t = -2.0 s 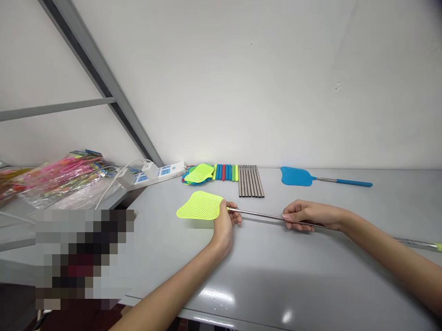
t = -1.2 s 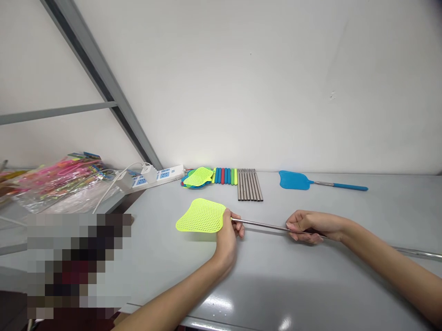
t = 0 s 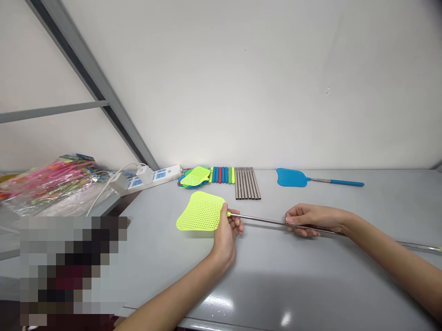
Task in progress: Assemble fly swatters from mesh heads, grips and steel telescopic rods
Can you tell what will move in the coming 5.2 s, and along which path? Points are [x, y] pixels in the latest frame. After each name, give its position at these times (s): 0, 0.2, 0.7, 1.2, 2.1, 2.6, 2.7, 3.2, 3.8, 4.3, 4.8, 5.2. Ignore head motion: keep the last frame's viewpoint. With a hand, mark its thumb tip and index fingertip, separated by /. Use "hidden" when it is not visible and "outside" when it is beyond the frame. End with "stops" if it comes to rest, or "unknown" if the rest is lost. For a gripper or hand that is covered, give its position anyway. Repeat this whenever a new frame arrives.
neon yellow fly swatter with steel telescopic rod: [274, 222] [276, 220] [278, 215] [283, 230] [286, 224] [290, 230] [289, 231] [286, 231] [279, 219] [282, 225] [286, 232] [284, 230]
left hand: [229, 203]/[237, 214] [229, 203]/[239, 212] [252, 213]/[266, 232] [256, 222]/[262, 217] [253, 232]/[245, 241] [259, 238]/[252, 249] [260, 238]/[252, 249] [260, 236]/[251, 247] [249, 226]/[239, 238] [254, 232]/[245, 243] [257, 237]/[247, 248] [259, 235]/[248, 245]
right hand: [288, 221]/[295, 232] [295, 226]/[306, 229] [294, 219]/[302, 225] [299, 233]/[306, 232] [311, 223]/[317, 225] [307, 225]/[321, 235] [305, 227]/[319, 236] [299, 227]/[303, 237] [299, 218]/[304, 222] [301, 222]/[311, 231] [301, 229]/[311, 242] [304, 228]/[304, 233]

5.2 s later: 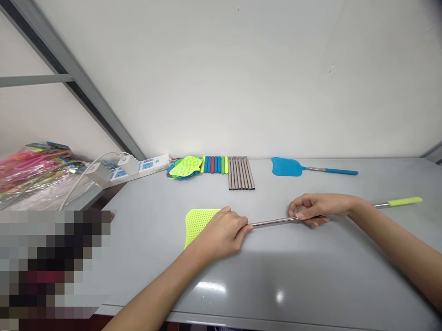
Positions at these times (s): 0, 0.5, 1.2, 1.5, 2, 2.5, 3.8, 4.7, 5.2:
neon yellow fly swatter with steel telescopic rod: [278, 221] [275, 212] [277, 217] [277, 222] [275, 218] [272, 209] [272, 219] [269, 226] [271, 232]
left hand: [251, 226]/[241, 237] [242, 217]/[231, 230] [245, 221]/[235, 233] [244, 222]/[235, 234] [244, 218]/[232, 229] [240, 213]/[228, 225] [243, 220]/[232, 232] [247, 225]/[237, 236] [252, 231]/[239, 242]
right hand: [298, 218]/[297, 222] [307, 209]/[311, 212] [304, 215]/[315, 227] [298, 220]/[310, 231] [295, 218]/[296, 225] [301, 207]/[309, 213] [289, 217]/[297, 228] [279, 220]/[285, 235] [279, 231]/[286, 247]

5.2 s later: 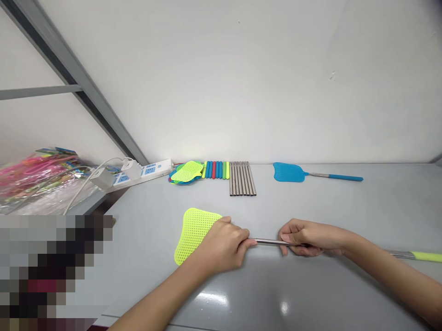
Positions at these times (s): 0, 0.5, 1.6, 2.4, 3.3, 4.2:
neon yellow fly swatter with steel telescopic rod: [273, 242] [274, 235] [279, 243] [272, 244] [273, 230] [276, 244]
left hand: [253, 240]/[240, 251] [256, 235]/[241, 246] [242, 250]/[269, 238] [256, 244]/[253, 251] [246, 236]/[232, 245] [254, 248]/[243, 256]
right hand: [281, 240]/[289, 258] [289, 242]/[292, 244] [289, 241]/[300, 259] [282, 246]/[286, 254] [288, 229]/[295, 240] [288, 240]/[296, 257]

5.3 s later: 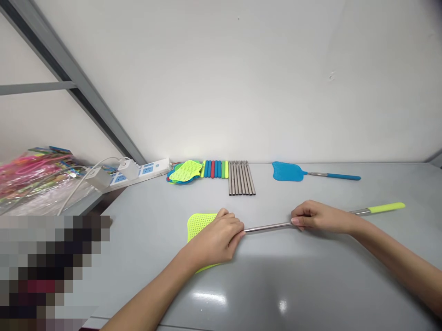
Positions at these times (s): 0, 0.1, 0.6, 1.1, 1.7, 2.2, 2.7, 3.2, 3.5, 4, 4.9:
neon yellow fly swatter with steel telescopic rod: [274, 226] [274, 228] [276, 233] [273, 231] [273, 225] [273, 226] [277, 228] [279, 232] [278, 234] [276, 234] [270, 234]
left hand: [242, 234]/[236, 246] [243, 236]/[237, 248] [248, 239]/[241, 250] [252, 236]/[235, 244] [245, 227]/[234, 238] [245, 229]/[233, 239] [247, 231]/[235, 242] [249, 233]/[238, 245] [249, 234]/[239, 247] [248, 235]/[239, 247] [258, 236]/[250, 242]
right hand: [292, 222]/[306, 231] [291, 225]/[308, 235] [291, 228]/[304, 243] [292, 227]/[299, 238] [296, 226]/[305, 231] [294, 226]/[305, 234] [295, 226]/[311, 238] [299, 231]/[314, 242] [295, 233]/[311, 243] [292, 231]/[296, 246] [283, 233]/[283, 248]

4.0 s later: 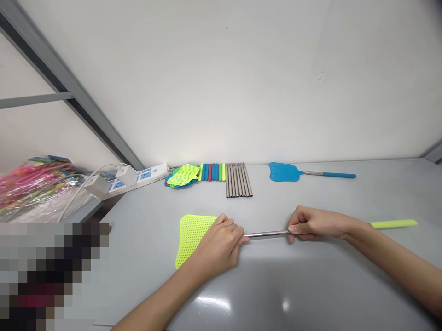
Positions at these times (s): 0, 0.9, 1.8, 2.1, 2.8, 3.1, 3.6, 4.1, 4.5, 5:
neon yellow fly swatter with steel telescopic rod: [273, 234] [268, 235] [264, 232] [260, 233] [259, 237] [262, 239] [264, 236] [268, 245] [270, 251] [268, 244]
left hand: [245, 236]/[237, 249] [255, 237]/[248, 244] [246, 235]/[241, 245] [243, 234]/[237, 246] [244, 235]/[238, 252] [248, 239]/[242, 255] [250, 237]/[242, 245] [255, 247]/[246, 254] [257, 252]/[248, 259] [258, 244]/[248, 251]
right hand: [288, 231]/[294, 246] [279, 234]/[281, 248] [281, 231]/[295, 240] [277, 232]/[285, 245] [280, 236]/[266, 235] [278, 238]/[267, 240] [276, 236]/[289, 249] [276, 252]/[293, 263] [279, 254]/[294, 265] [276, 246]/[287, 262]

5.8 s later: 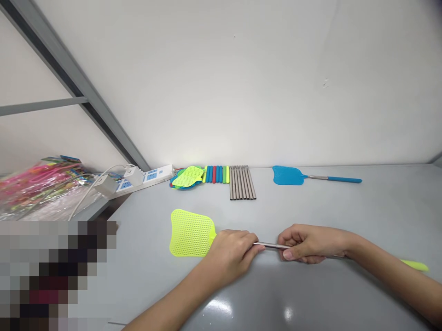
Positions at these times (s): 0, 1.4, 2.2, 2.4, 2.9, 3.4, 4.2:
neon yellow fly swatter with steel telescopic rod: [274, 246] [272, 243] [274, 240] [277, 239] [278, 245] [280, 253] [281, 258]
left hand: [262, 247]/[254, 251] [261, 245]/[255, 251] [259, 243]/[258, 248] [258, 241]/[254, 248] [260, 249]/[252, 260] [261, 257]/[254, 267] [263, 260]/[257, 269]
right hand: [287, 258]/[292, 260] [286, 250]/[284, 261] [289, 247]/[294, 258] [295, 244]/[301, 255] [294, 244]/[307, 258] [295, 253]/[307, 266] [291, 257]/[304, 272]

